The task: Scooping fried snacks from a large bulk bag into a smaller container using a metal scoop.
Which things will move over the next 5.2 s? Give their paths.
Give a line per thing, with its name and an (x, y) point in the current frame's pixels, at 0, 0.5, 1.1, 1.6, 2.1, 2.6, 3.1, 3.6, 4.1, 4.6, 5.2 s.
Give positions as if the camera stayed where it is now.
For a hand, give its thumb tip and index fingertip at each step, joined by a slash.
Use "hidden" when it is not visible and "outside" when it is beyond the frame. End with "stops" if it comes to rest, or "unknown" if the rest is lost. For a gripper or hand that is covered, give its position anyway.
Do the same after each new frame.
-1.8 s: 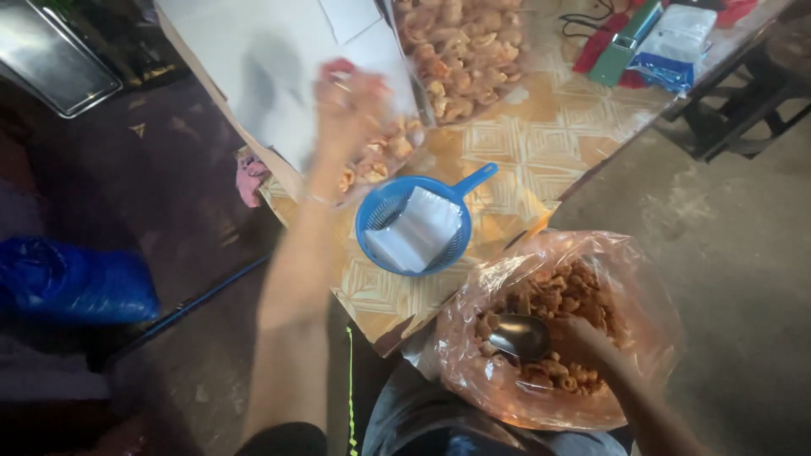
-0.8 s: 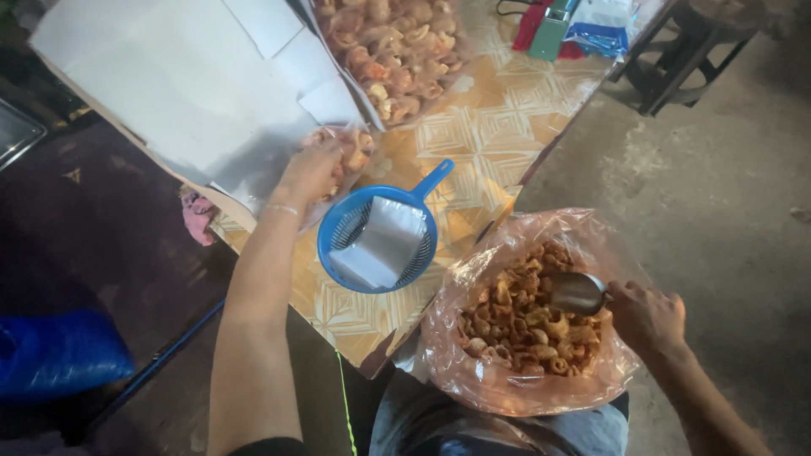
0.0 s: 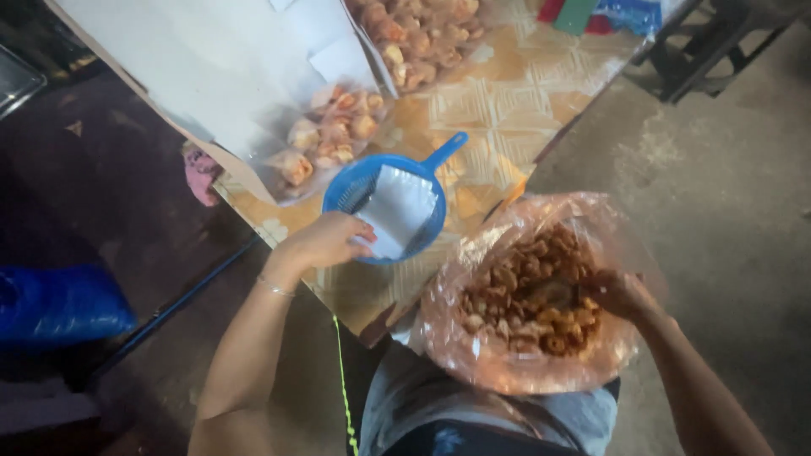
metal scoop: (551, 295) (514, 283) (496, 293) (518, 285) (588, 235) (570, 247) (562, 243) (558, 244) (557, 257) (551, 259) (580, 260)
small clear snack bag: (380, 237) (391, 205) (445, 130) (505, 264) (547, 290) (533, 300) (525, 293) (513, 294) (506, 296) (506, 300) (503, 280)
left hand: (368, 248)/(370, 240) (361, 191)/(366, 186) (423, 135)/(414, 144) (468, 238)/(465, 235) (526, 280)/(525, 271) (526, 287)/(533, 278) (530, 287)/(529, 277) (530, 289)/(520, 275) (521, 288)/(508, 286) (513, 294)/(506, 288) (485, 277)/(480, 279)
right hand: (580, 293)/(575, 285) (537, 289)/(536, 278) (532, 297)/(522, 294) (558, 289)/(547, 281) (637, 236)/(629, 222) (613, 218)/(591, 217) (606, 217)/(581, 217) (599, 225)/(578, 222) (598, 258)/(590, 247) (592, 256)/(582, 248) (631, 268)/(618, 259)

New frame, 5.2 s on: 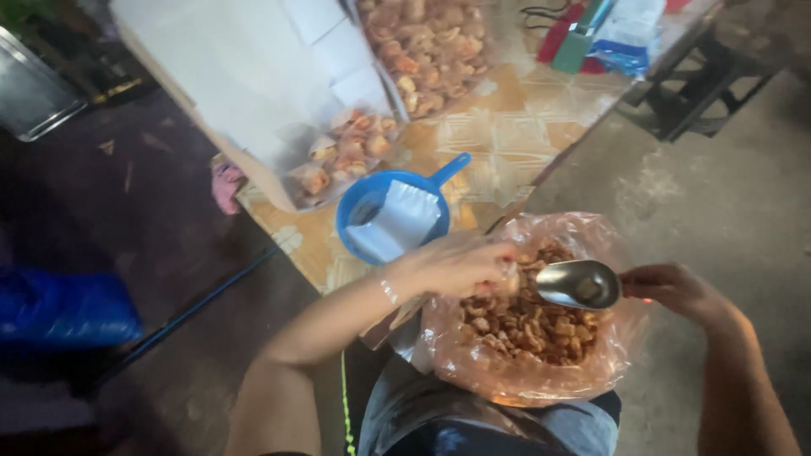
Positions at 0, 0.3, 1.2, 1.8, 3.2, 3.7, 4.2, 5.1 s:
metal scoop: (578, 284) (586, 285) (526, 306) (505, 313) (563, 285) (608, 254) (575, 256) (560, 253)
small clear snack bag: (499, 281) (442, 218) (313, 175) (313, 184) stops
small clear snack bag: hidden hidden hidden (390, 244) (513, 261) (499, 280) (511, 297) (516, 295)
left hand: (485, 287)/(479, 288) (423, 192)/(446, 204) (341, 190)/(344, 192) (380, 234)/(381, 230) (495, 242)/(495, 249) (513, 277)/(512, 269) (541, 293)/(548, 282) (545, 288)/(534, 277)
right hand: (627, 292)/(615, 284) (636, 292)/(623, 285) (568, 304)/(555, 291) (530, 313)/(528, 304) (604, 289)/(598, 283) (669, 251)/(644, 250) (609, 234)/(597, 227) (590, 225)/(569, 228)

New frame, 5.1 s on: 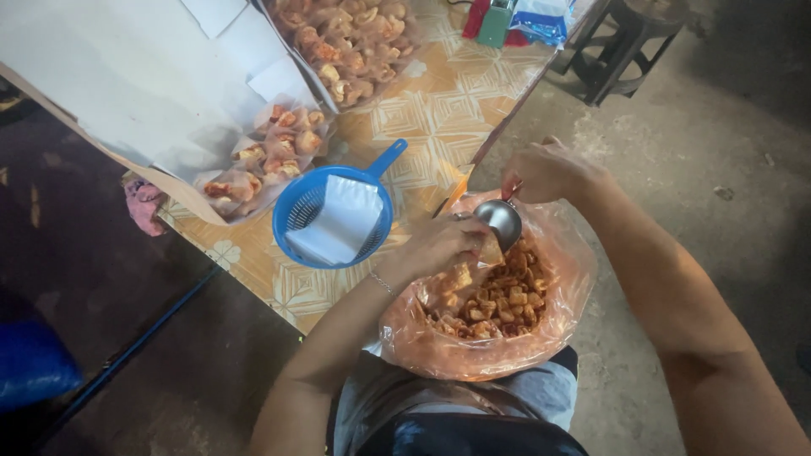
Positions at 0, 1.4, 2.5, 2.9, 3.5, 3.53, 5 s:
metal scoop: (497, 224) hidden (468, 286) (468, 286) (468, 286) (468, 286) (460, 290)
small clear snack bag: (459, 272) (461, 265) (455, 254) (468, 235) (450, 226) (439, 224) (238, 163)
left hand: (485, 262)/(474, 252) (469, 280)/(468, 245) (469, 301)/(466, 249) (469, 270)/(459, 215) (467, 235)/(461, 216) (455, 227)/(450, 207) (318, 225)/(318, 220)
right hand: (519, 193)/(500, 199) (471, 279)/(472, 273) (541, 200)/(537, 198) (486, 234)/(496, 228) (475, 215)/(474, 207) (483, 203)/(478, 191) (485, 280)/(479, 275)

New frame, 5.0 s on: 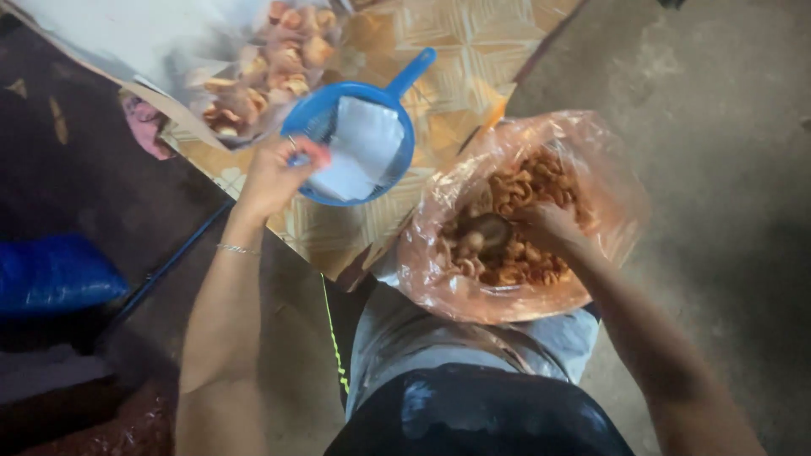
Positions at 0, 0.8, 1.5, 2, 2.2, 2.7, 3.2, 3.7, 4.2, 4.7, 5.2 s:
metal scoop: (484, 234) (469, 245) (515, 210) (564, 185) (554, 184) (539, 169) (545, 169) (546, 185) (552, 176) (559, 179) (541, 185)
small clear snack bag: (337, 172) (382, 77) (479, 233) (483, 238) (496, 239) (494, 232) (495, 235) (494, 248) (499, 242) (494, 238) (498, 221)
left hand: (329, 163)/(328, 157) (352, 82)/(364, 87) (454, 230)/(455, 221) (506, 234)/(509, 222) (521, 227)/(521, 216) (512, 218)/(511, 201) (513, 217)/(502, 198) (521, 230)/(509, 213) (518, 220)/(516, 208) (517, 224)/(510, 212) (490, 245)/(481, 234)
right hand: (513, 225)/(507, 218) (491, 243)/(481, 239) (551, 215)/(545, 202) (611, 181)/(604, 166) (591, 163)/(580, 153) (583, 130)/(558, 138) (586, 127)/(565, 136) (590, 163)/(573, 151) (597, 166)/(581, 149) (603, 155)/(586, 142) (584, 166)/(587, 175)

